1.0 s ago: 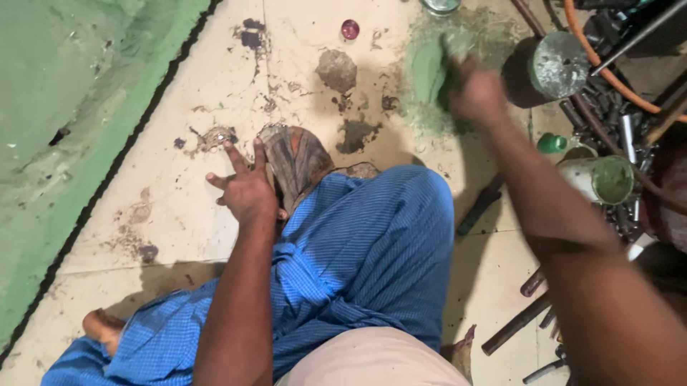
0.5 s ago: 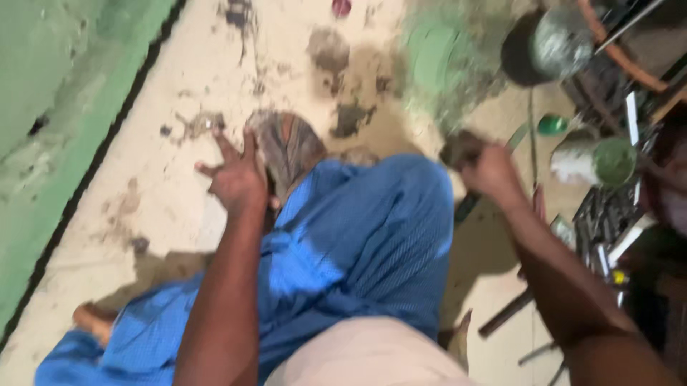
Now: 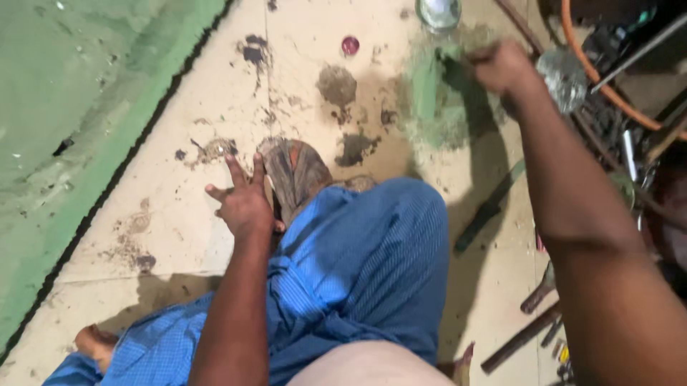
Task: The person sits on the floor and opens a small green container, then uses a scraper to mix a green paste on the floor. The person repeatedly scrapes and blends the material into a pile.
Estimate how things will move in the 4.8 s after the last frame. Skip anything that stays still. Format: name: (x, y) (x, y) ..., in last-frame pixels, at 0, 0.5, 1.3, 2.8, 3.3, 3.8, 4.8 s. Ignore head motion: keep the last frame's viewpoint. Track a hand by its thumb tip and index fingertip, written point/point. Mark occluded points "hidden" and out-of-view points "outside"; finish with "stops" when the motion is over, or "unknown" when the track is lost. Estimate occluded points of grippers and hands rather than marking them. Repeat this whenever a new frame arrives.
flat metal scraper: (468, 60) (444, 72) (450, 55) (450, 155) stops
dark-handled knife with green-stained blade: (491, 205) (491, 205) (491, 205) (511, 205) (497, 199) stops
left hand: (281, 226)/(256, 149) (279, 225)/(256, 150) (280, 223)/(258, 148) (284, 208)/(254, 171) unknown
right hand: (467, 83)/(460, 63) (447, 104)/(446, 80) (452, 82)/(452, 61) (527, 236)/(559, 210) outside outside (611, 342)/outside

